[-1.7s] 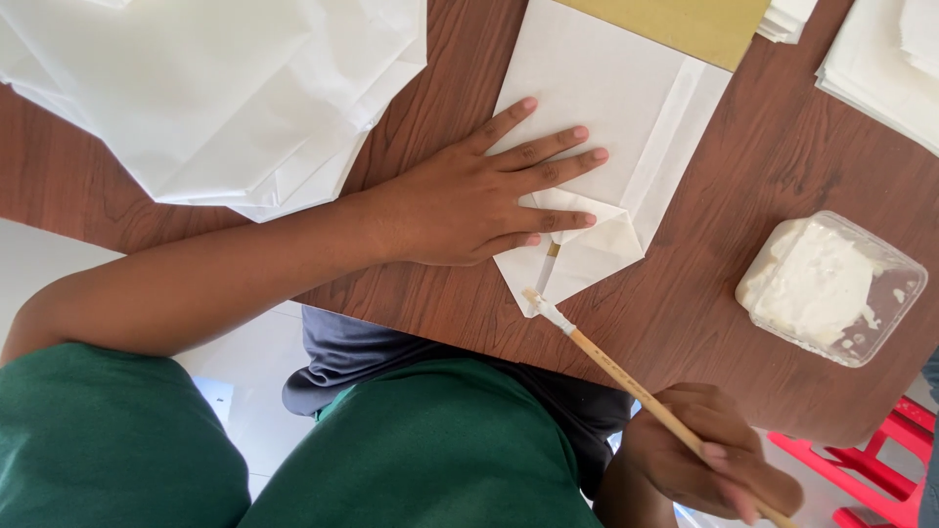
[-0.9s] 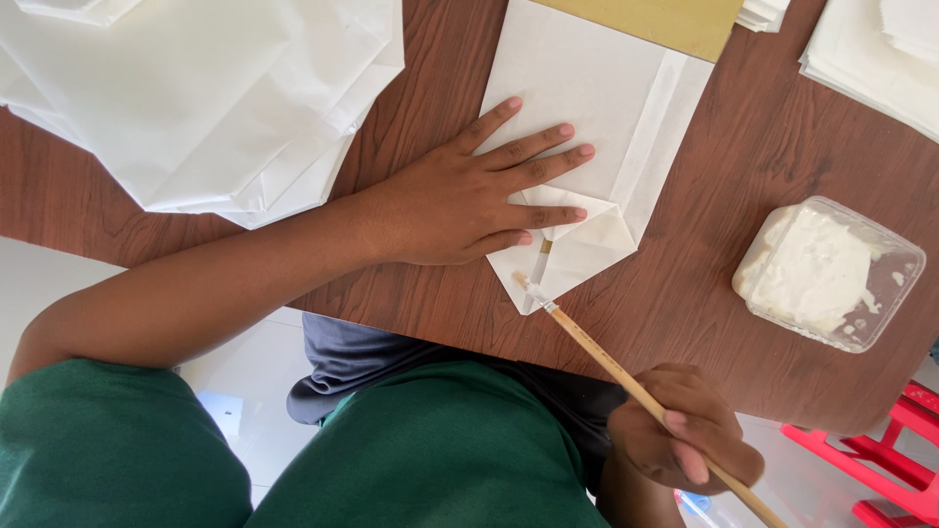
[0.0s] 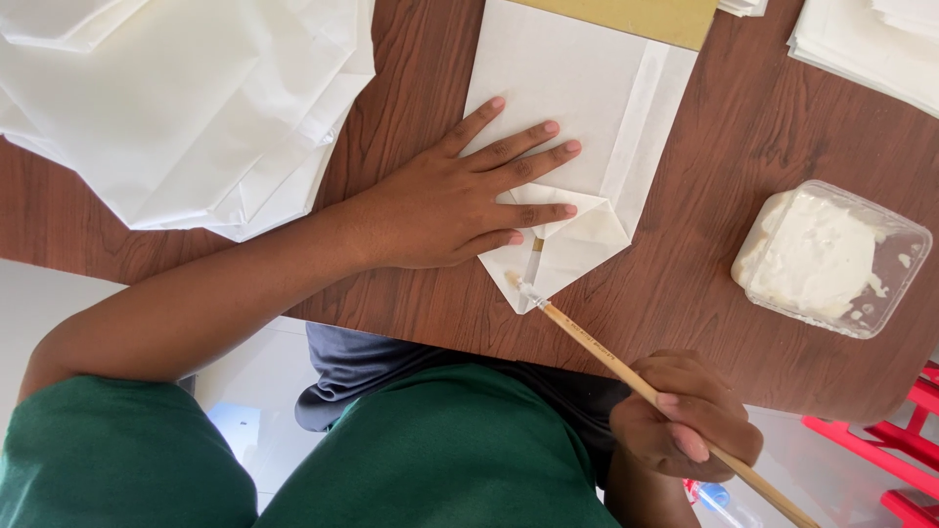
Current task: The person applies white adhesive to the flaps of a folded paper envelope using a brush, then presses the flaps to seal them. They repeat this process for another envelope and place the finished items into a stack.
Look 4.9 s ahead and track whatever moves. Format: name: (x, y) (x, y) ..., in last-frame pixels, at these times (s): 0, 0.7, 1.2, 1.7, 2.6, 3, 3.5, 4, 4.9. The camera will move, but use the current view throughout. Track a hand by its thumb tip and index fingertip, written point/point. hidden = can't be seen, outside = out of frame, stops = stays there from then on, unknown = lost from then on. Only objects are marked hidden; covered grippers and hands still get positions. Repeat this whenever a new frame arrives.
wooden glue brush: (672, 411) (679, 429) (690, 415) (692, 408) (686, 426) (742, 406) (671, 452) (712, 457) (703, 454)
right hand: (697, 448)/(684, 412) (732, 487)/(712, 435) (738, 467)/(719, 421) (715, 445)/(691, 400) (715, 470)/(693, 427) (764, 410)/(732, 396) (690, 491)/(668, 440) (721, 468)/(683, 424) (705, 452)/(662, 415)

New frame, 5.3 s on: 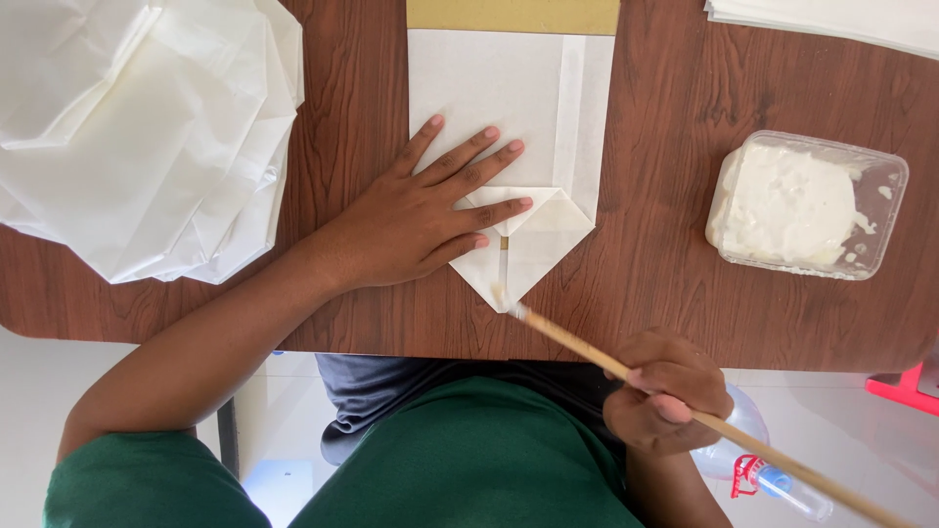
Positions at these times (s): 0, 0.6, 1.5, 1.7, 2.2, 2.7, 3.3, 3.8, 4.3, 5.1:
wooden glue brush: (698, 414) (707, 385) (722, 391) (726, 400) (721, 381) (673, 351) (707, 364) (729, 336) (874, 286) (832, 253)
white paper envelope: (506, 155) (509, 155) (509, 153) (509, 155) (507, 156) (512, 155) (511, 154) (509, 157) (514, 153) (532, 151)
left hand: (488, 235)/(534, 203) (489, 236)/(534, 204) (489, 235)/(534, 204) (489, 237)/(534, 203) (489, 235)/(535, 204) (490, 235)/(535, 205) (489, 234)/(534, 205) (489, 234)/(537, 203) (500, 230)/(539, 197) (510, 265)/(533, 217)
right hand: (682, 400)/(644, 379) (684, 371)/(655, 360) (725, 396)/(681, 369) (746, 407)/(709, 380) (716, 380)/(678, 357) (673, 358)/(633, 332) (707, 362)/(663, 343) (779, 353)/(720, 323) (904, 290)/(877, 283) (821, 323)/(792, 339)

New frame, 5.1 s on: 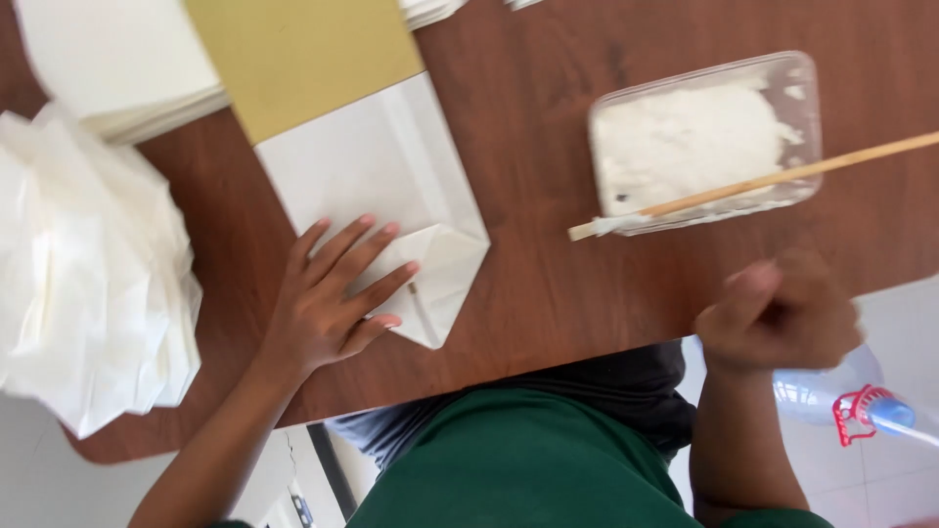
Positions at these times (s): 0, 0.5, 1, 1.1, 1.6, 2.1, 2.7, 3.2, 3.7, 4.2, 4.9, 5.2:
white paper envelope: (381, 213) (362, 224) (369, 227) (368, 227) (365, 227) (366, 222) (362, 220) (369, 218) (371, 215) (374, 213) (367, 210) (367, 210)
left hand: (394, 322)/(414, 266) (385, 327)/(399, 292) (372, 317)/(391, 297) (368, 315)/(391, 297) (369, 320)/(383, 303) (375, 317)/(381, 299) (365, 313)/(380, 301) (387, 344)/(368, 331) (380, 331)/(369, 333) (375, 328)/(367, 327) (368, 321)/(360, 322) (369, 312)/(360, 314)
right hand: (756, 267)/(740, 289) (438, 357)/(436, 360) (438, 352)/(454, 348) (441, 353)/(453, 344) (424, 343)/(435, 328) (421, 358)/(420, 356) (407, 341)/(416, 345) (428, 327)/(418, 311) (445, 309)/(443, 311) (455, 302)/(448, 300) (442, 290)/(438, 284) (435, 287)/(442, 289)

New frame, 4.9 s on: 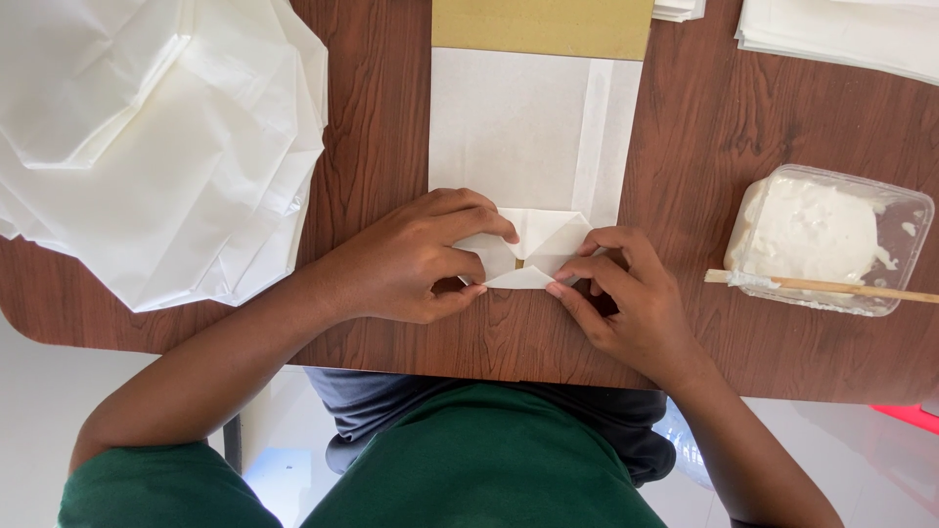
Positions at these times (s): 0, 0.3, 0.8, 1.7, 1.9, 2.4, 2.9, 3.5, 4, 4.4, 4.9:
left hand: (485, 284)/(474, 282) (492, 275)/(479, 273) (498, 268)/(481, 267) (500, 258)/(480, 262) (499, 256)/(488, 253) (500, 256)/(512, 253) (497, 256)/(516, 253) (491, 278)/(503, 257) (486, 285)/(500, 258) (485, 288)/(498, 257) (493, 280)/(499, 257)
right hand: (559, 279)/(562, 273) (557, 274)/(564, 279) (550, 267)/(564, 278) (541, 251)/(553, 258) (540, 250)/(552, 257) (540, 249)/(553, 259) (537, 253)/(551, 258) (542, 252)/(562, 248) (534, 275)/(564, 240) (527, 280)/(561, 235) (539, 260)/(558, 232)

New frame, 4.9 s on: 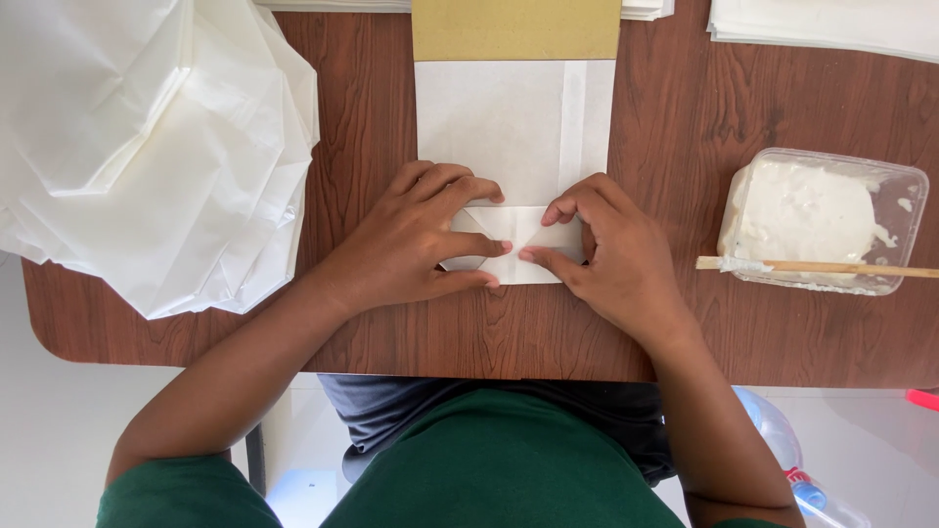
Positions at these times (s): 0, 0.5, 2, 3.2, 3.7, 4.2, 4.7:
white paper envelope: (512, 173) (513, 174) (514, 170) (515, 173) (524, 178) (525, 180) (535, 156)
yellow cardboard template: (515, 50) (515, 50) (515, 50) (515, 50) (515, 50) (515, 50) (526, 11)
left hand: (489, 278)/(493, 255) (488, 283)/(491, 255) (496, 267)/(502, 253) (494, 252)/(520, 241) (501, 290)/(494, 287) (523, 325)/(512, 278) (517, 319)/(525, 274)
right hand: (533, 255)/(548, 227) (542, 271)/(547, 233) (550, 276)/(541, 228) (531, 230)/(534, 222) (532, 280)/(541, 286) (572, 225)/(610, 190) (571, 258)/(636, 157)

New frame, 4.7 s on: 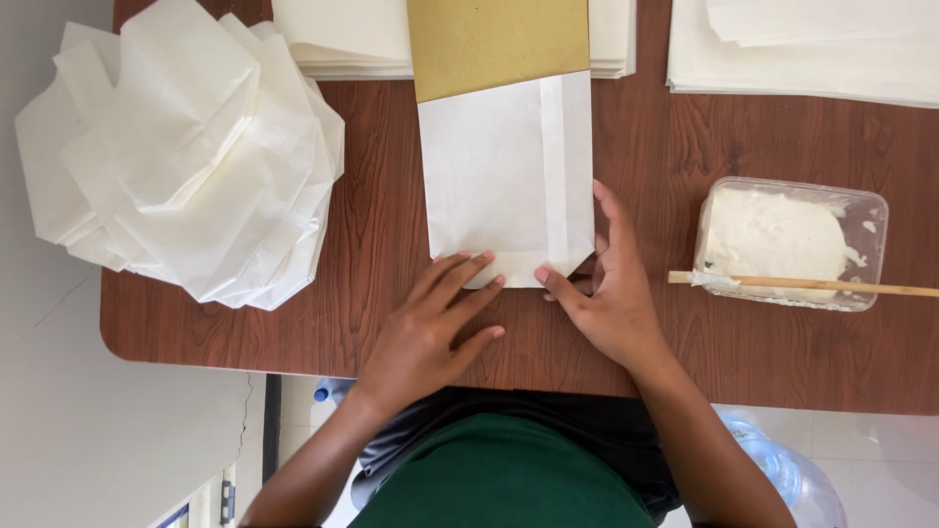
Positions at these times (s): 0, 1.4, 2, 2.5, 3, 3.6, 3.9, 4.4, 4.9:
white paper envelope: (509, 185) (536, 227) (545, 231) (582, 355) (461, 313) (257, 240) (190, 210) (183, 212) (183, 212)
yellow cardboard template: (503, 78) (515, 110) (526, 114) (507, 96) (526, 95) (549, 121) (538, 118) (560, 146) (568, 221)
left hand: (499, 326)/(504, 284) (468, 110)/(481, 109) (474, 113)/(485, 114) (446, 92)/(468, 97) (456, 92)/(460, 89) (404, 73)/(420, 54) (457, 105)/(477, 82) (468, 130)/(484, 108) (445, 122)/(452, 77)
right hand: (542, 270)/(594, 184) (538, 324)/(543, 363) (547, 331)/(547, 371) (621, 482)/(625, 486) unknown

